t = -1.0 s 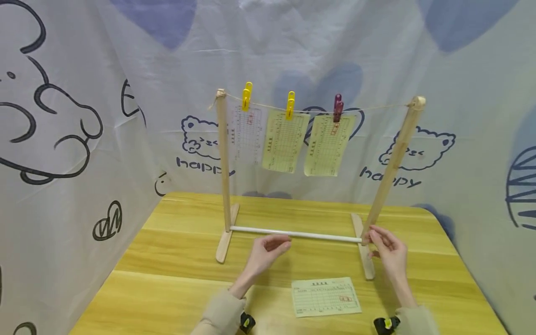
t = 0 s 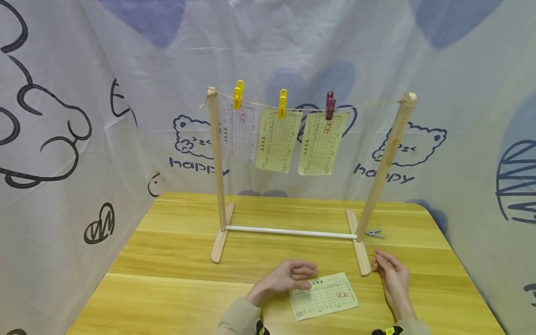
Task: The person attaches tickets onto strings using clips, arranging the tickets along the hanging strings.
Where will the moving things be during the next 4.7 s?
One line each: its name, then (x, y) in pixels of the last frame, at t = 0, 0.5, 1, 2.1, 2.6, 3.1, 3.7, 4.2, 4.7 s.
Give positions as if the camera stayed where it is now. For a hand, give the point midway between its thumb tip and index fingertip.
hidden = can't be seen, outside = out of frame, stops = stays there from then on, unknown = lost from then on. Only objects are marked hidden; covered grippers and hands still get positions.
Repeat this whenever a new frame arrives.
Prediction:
pale green ticket: (323, 296) (298, 282) (281, 274) (271, 274) (271, 273) stops
grey-blue clothespin: (374, 234) (374, 234) (374, 234) (374, 234) (374, 234) (374, 234) (374, 234) (374, 237) (374, 246)
left hand: (310, 272) (287, 267) (283, 252) (279, 255) (277, 257) (274, 255) stops
right hand: (367, 246) (368, 248) (367, 247) (368, 248) (367, 248) (370, 244) (369, 235) (369, 238) (372, 242)

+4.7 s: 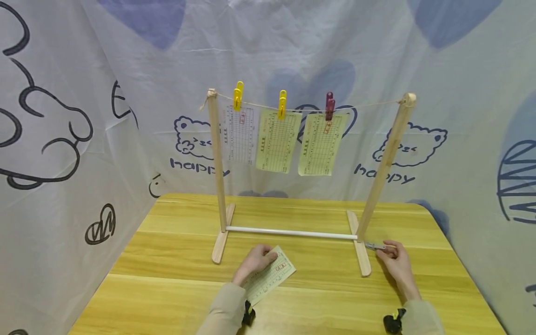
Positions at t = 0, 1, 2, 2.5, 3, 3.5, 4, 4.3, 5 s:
pale green ticket: (267, 275) (267, 275) (268, 275) (270, 275) (273, 274) (285, 260) (295, 247) (301, 235) (314, 224)
grey-blue clothespin: (375, 247) (379, 249) (387, 248) (388, 237) (389, 228) (390, 220) (386, 212) (389, 204) (397, 182)
left hand: (274, 253) (274, 253) (274, 253) (276, 252) (278, 245) (284, 230) (288, 217) (292, 209) (303, 200)
right hand: (373, 243) (377, 244) (387, 237) (389, 229) (391, 220) (393, 212) (389, 204) (393, 196) (400, 174)

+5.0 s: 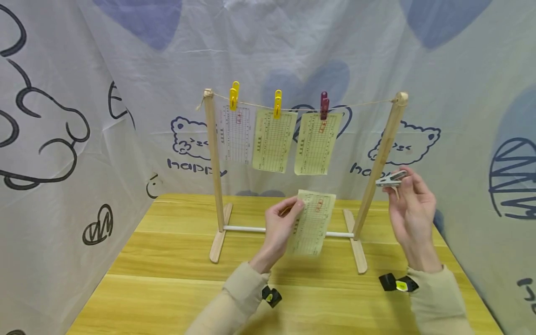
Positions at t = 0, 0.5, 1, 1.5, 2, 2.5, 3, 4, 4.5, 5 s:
pale green ticket: (311, 222) (320, 212) (329, 203) (335, 194) (342, 179) (350, 170) (354, 162) (361, 152) (364, 149) (364, 148)
grey-blue clothespin: (390, 180) (393, 162) (391, 148) (391, 134) (393, 119) (391, 103) (386, 92) (376, 95) (374, 99) (374, 101)
left hand: (299, 198) (303, 191) (310, 180) (315, 172) (322, 159) (330, 149) (335, 142) (342, 131) (345, 127) (345, 126)
right hand: (393, 171) (393, 155) (392, 142) (389, 130) (390, 114) (386, 95) (381, 81) (369, 84) (367, 86) (366, 89)

